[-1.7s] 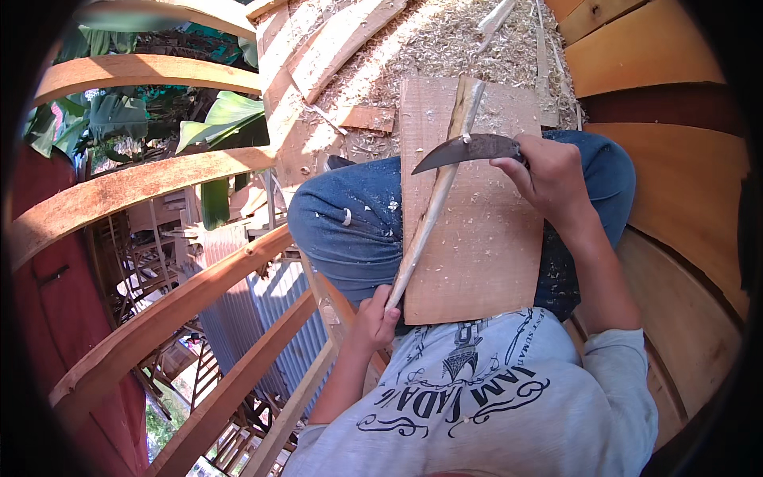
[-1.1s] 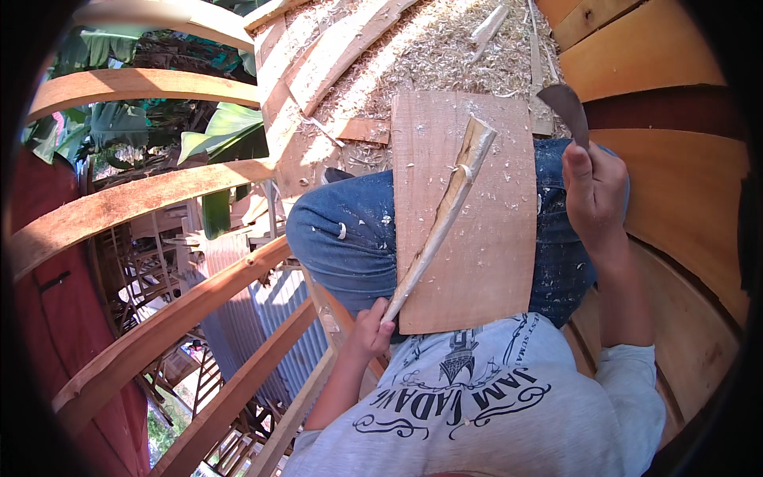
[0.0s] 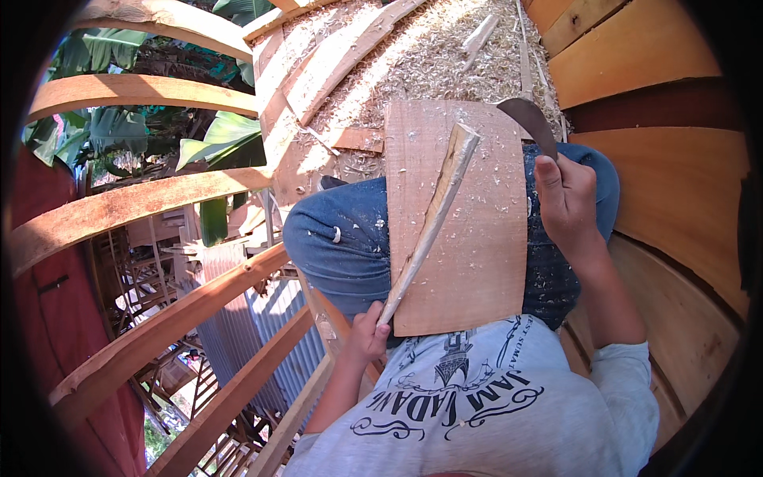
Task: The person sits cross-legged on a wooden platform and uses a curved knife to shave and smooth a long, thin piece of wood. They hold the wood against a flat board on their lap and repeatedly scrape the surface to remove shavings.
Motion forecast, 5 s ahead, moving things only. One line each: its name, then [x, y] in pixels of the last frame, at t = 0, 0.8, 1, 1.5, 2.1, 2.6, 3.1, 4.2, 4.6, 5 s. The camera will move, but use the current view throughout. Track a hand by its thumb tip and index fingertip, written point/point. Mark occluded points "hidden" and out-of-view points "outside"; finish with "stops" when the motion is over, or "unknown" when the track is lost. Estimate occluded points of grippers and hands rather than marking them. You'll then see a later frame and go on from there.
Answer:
curved knife: [535, 126] [511, 168] [545, 153] [450, 255] [458, 215] [463, 212] [469, 197] [475, 182] [455, 209] [427, 263]
long thin wooden stick: [433, 223] [434, 244] [436, 229] [428, 228] [441, 214] [438, 219] [439, 220] [442, 216] [433, 220] [442, 221]
right hand: [523, 168]/[532, 178] [515, 185]/[524, 196] [527, 187]/[533, 197] [470, 261]/[503, 252] [465, 246]/[498, 235] [470, 243]/[502, 234] [469, 238]/[499, 226] [475, 214]/[501, 208] [464, 233]/[493, 222] [458, 236]/[485, 229]

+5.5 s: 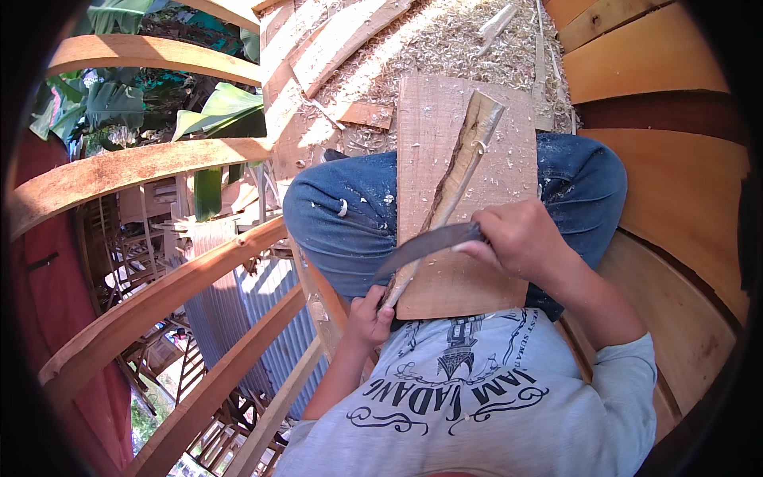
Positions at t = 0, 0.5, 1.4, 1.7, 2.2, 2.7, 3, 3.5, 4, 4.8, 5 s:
curved knife: [434, 240] [453, 217] [489, 155] [496, 173] [478, 187] [454, 231] [497, 157] [575, 101] [550, 134] [542, 193] [559, 196]
long thin wooden stick: [444, 203] [447, 201] [443, 198] [444, 200] [442, 200] [443, 205] [441, 198] [442, 201] [420, 196] [451, 141] [460, 141]
left hand: [393, 304]/[390, 294] [395, 304]/[390, 296] [395, 306]/[391, 297] [390, 307]/[390, 299] [392, 306]/[390, 298] [389, 306]/[389, 294] [390, 307]/[388, 297] [390, 306]/[388, 298] [389, 307]/[385, 300] [412, 299]/[418, 314] [426, 294]/[435, 310]
right hand: [462, 235]/[496, 225] [479, 201]/[502, 203] [502, 194]/[508, 195] [513, 231]/[518, 230] [491, 244]/[497, 245] [489, 254]/[500, 261] [506, 226]/[512, 240] [524, 177]/[529, 212] [542, 186]/[534, 202] [533, 220]/[519, 237] [559, 220]/[537, 249]

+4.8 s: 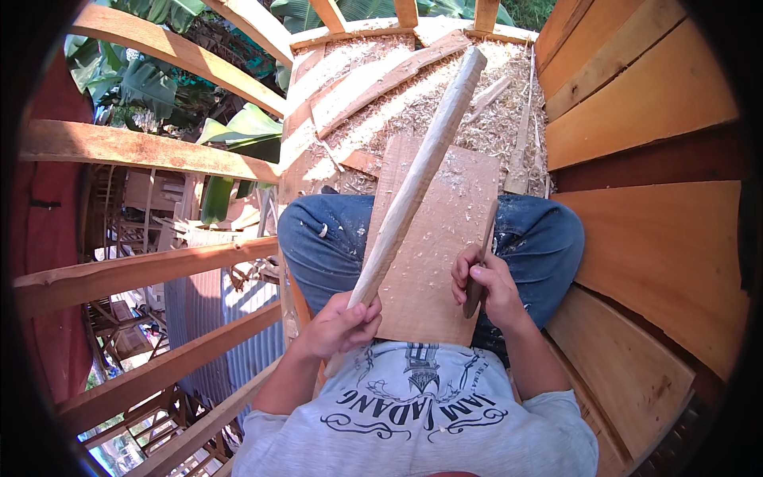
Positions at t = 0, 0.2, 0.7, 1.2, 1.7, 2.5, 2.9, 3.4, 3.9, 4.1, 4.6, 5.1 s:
curved knife: [488, 238] [502, 242] [439, 249] [531, 158] [528, 171] [446, 270] [568, 167] [505, 209] [469, 249] [464, 255] [469, 238] [466, 222]
long thin wooden stick: [414, 187] [419, 187] [436, 187] [465, 197] [480, 202] [457, 200] [487, 218] [474, 209] [466, 194] [482, 194] [463, 196] [455, 194]
left hand: [361, 303]/[367, 321] [371, 297]/[380, 319] [388, 302]/[406, 321] [397, 336]/[401, 352] [408, 338]/[411, 356] [422, 326]/[420, 333] [423, 342]/[417, 348] [430, 335]/[424, 326] [421, 320]/[415, 304] [423, 328]/[419, 296] [418, 318]/[411, 288] [412, 306]/[407, 289]
right hand: [475, 259]/[466, 275] [495, 259]/[480, 288] [439, 269]/[478, 266] [510, 192]/[532, 212] [518, 197]/[525, 206] [436, 284]/[492, 271] [544, 191]/[548, 215] [497, 222]/[517, 235] [461, 265]/[495, 265] [466, 263]/[510, 265] [453, 268]/[494, 269] [453, 255]/[484, 255]

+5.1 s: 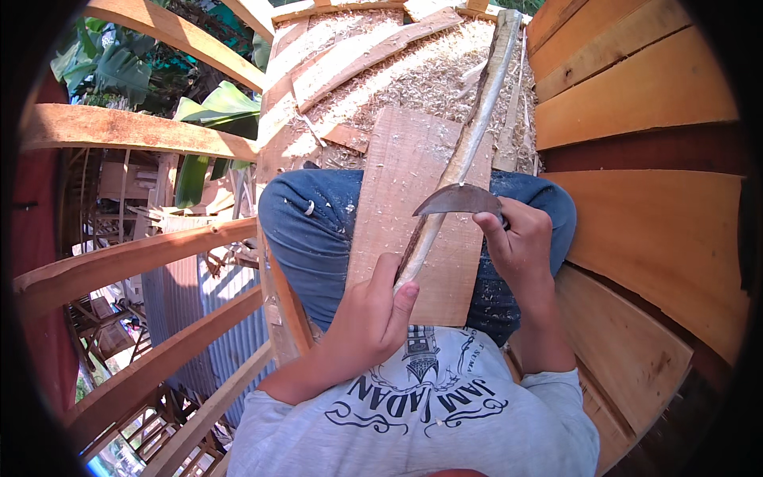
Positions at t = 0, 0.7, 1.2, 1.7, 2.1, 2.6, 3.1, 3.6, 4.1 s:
curved knife: [466, 199] [424, 261] [431, 255] [453, 226] [437, 251] [420, 267] [427, 266] [415, 266] [411, 271]
long thin wooden stick: [457, 169] [471, 169] [469, 169] [460, 170] [467, 171] [465, 173] [480, 177] [458, 175] [462, 174]
right hand: [455, 234]/[483, 234] [444, 258]/[473, 255] [432, 269]/[466, 260] [450, 244]/[471, 243] [449, 246]/[468, 244] [442, 253]/[463, 249] [450, 248]/[469, 245] [435, 258]/[459, 252] [440, 254]/[457, 247]

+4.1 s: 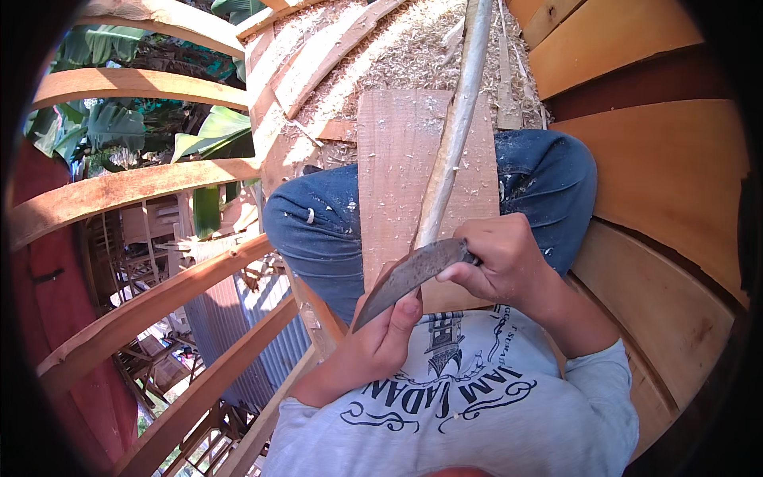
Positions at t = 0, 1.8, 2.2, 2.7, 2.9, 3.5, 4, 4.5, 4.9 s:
curved knife: [417, 266] [425, 183] [447, 155] [440, 162] [415, 238] [457, 194] [475, 176] [441, 239] [442, 223]
long thin wooden stick: [451, 150] [419, 152] [416, 155] [428, 156] [446, 156] [441, 152] [454, 155] [433, 155] [430, 152]
left hand: [413, 294]/[421, 270] [401, 279]/[409, 271] [400, 283]/[407, 277] [405, 285]/[410, 278] [409, 284]/[413, 276] [418, 294]/[412, 283] [428, 308]/[418, 294] [422, 301]/[414, 270] [423, 303]/[413, 279]
right hand: [443, 244]/[464, 230] [430, 216]/[465, 209] [437, 200]/[473, 197] [453, 170]/[475, 187] [442, 221]/[467, 215] [454, 209]/[500, 205] [483, 190]/[519, 196] [437, 260]/[505, 232] [450, 215]/[509, 197]

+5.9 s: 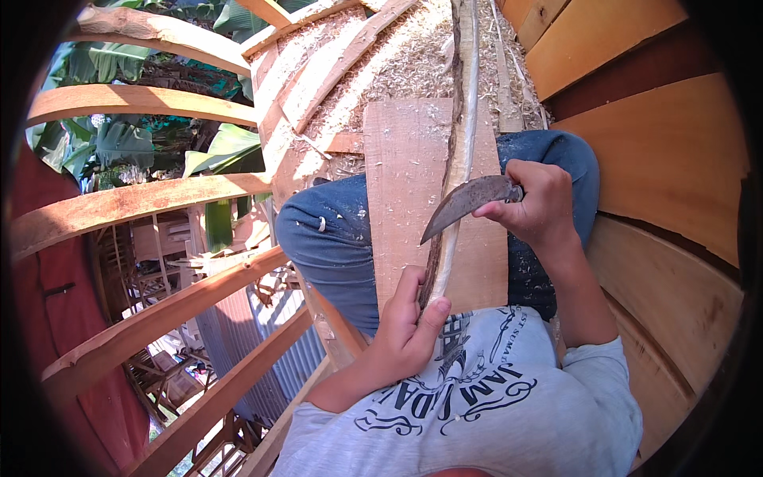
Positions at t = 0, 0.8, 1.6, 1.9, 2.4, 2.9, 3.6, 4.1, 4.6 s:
curved knife: [472, 196] [439, 230] [467, 176] [472, 171] [447, 228] [533, 150] [427, 226] [443, 237] [564, 106]
long thin wooden stick: [460, 155] [441, 154] [447, 152] [454, 149] [455, 153] [487, 167] [429, 149] [439, 149] [466, 154]
left hand: [443, 300]/[436, 287] [432, 295]/[431, 281] [432, 286]/[433, 275] [435, 281]/[435, 268] [433, 290]/[429, 283] [437, 310]/[436, 300] [430, 292]/[419, 294] [434, 294]/[426, 280] [444, 307]/[432, 302]
right hand: [460, 225]/[516, 202] [440, 251]/[487, 230] [458, 209]/[491, 203] [466, 197]/[493, 190] [477, 192]/[491, 203] [532, 161]/[519, 206] [439, 239]/[487, 222] [459, 237]/[507, 224] [552, 123]/[562, 154]

